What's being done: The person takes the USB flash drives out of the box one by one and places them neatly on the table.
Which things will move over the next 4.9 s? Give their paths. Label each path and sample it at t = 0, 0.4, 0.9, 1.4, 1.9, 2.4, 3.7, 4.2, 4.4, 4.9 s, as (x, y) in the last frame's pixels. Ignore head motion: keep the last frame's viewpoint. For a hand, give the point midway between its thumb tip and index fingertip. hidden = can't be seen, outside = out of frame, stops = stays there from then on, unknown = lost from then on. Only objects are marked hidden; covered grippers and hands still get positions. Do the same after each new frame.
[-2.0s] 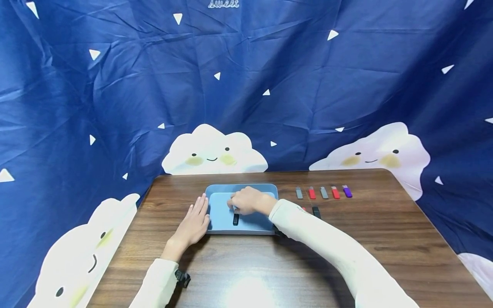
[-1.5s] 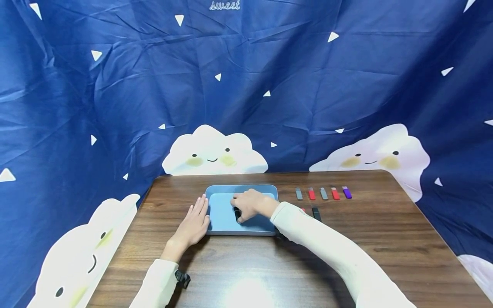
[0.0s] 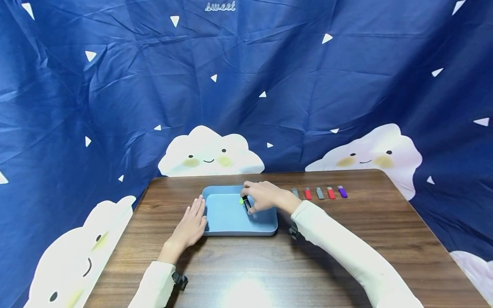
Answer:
black USB flash drive: (247, 204) (256, 200) (271, 199) (285, 199) (297, 200) (308, 203) (326, 210) stops
right hand: (250, 205) (259, 201) (272, 199) (287, 199) (300, 200) (311, 202) (330, 210) (329, 214) stops

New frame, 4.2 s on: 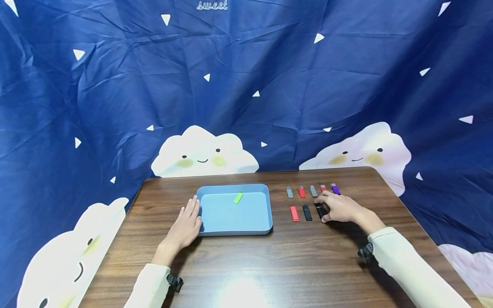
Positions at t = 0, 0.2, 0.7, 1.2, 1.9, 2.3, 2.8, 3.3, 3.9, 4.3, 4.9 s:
right hand: (322, 211) (323, 211) (323, 212) (323, 209) (310, 197) (294, 193) (275, 190) (263, 189) (254, 189) (252, 189) (248, 189)

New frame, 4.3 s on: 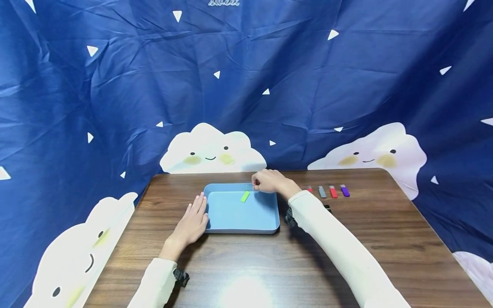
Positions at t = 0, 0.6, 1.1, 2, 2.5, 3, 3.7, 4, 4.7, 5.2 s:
green USB flash drive: (245, 196) (245, 196) (244, 197) (244, 200) (245, 200) (246, 198) (255, 198) (260, 199) (279, 200) (294, 202)
right hand: (260, 188) (255, 188) (251, 193) (248, 202) (249, 203) (250, 202) (258, 200) (264, 200) (282, 200) (297, 202)

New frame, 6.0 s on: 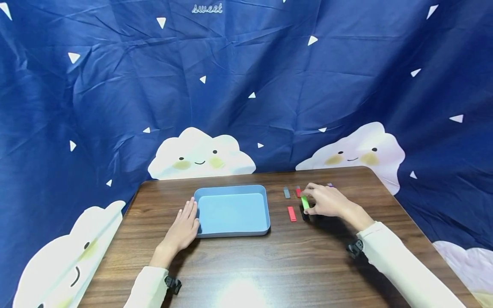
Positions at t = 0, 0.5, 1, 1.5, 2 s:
green USB flash drive: (305, 203) (318, 205) (327, 206) stops
right hand: (308, 204) (321, 205) (329, 207) stops

